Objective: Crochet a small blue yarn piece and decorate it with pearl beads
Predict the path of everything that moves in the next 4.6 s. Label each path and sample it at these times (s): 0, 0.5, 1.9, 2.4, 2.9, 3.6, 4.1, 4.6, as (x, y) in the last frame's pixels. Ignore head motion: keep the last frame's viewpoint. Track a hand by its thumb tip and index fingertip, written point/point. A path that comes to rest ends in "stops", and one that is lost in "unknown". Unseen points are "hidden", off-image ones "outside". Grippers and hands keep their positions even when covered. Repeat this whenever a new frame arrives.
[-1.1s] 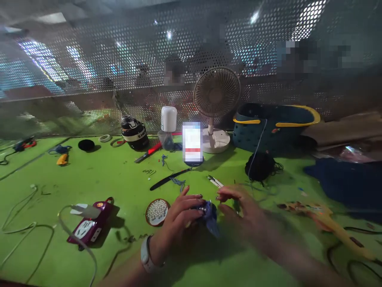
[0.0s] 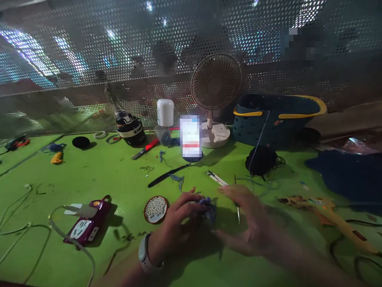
blue crocheted yarn piece: (205, 210) (196, 202) (213, 225) (217, 229) (213, 223) (211, 217) (213, 219) (211, 217)
pearl strand with blue yarn buds: hidden (225, 192) (220, 201) stops
yellow hot glue gun: (322, 211) (322, 211) (322, 211) (322, 211) (322, 211) (333, 215) (322, 212) (301, 206)
left hand: (201, 217)/(208, 210) (196, 206)/(201, 197) (209, 233)/(214, 222) (208, 240)/(213, 234) (204, 232)/(208, 229) (196, 223)/(203, 220) (203, 223)/(207, 221) (197, 224)/(205, 222)
right hand: (219, 225)/(220, 197) (220, 198)/(218, 199) (219, 210)/(217, 213) (224, 216)/(216, 208) (227, 205)/(220, 202) (317, 212)/(310, 203) (333, 225)/(347, 234) unknown

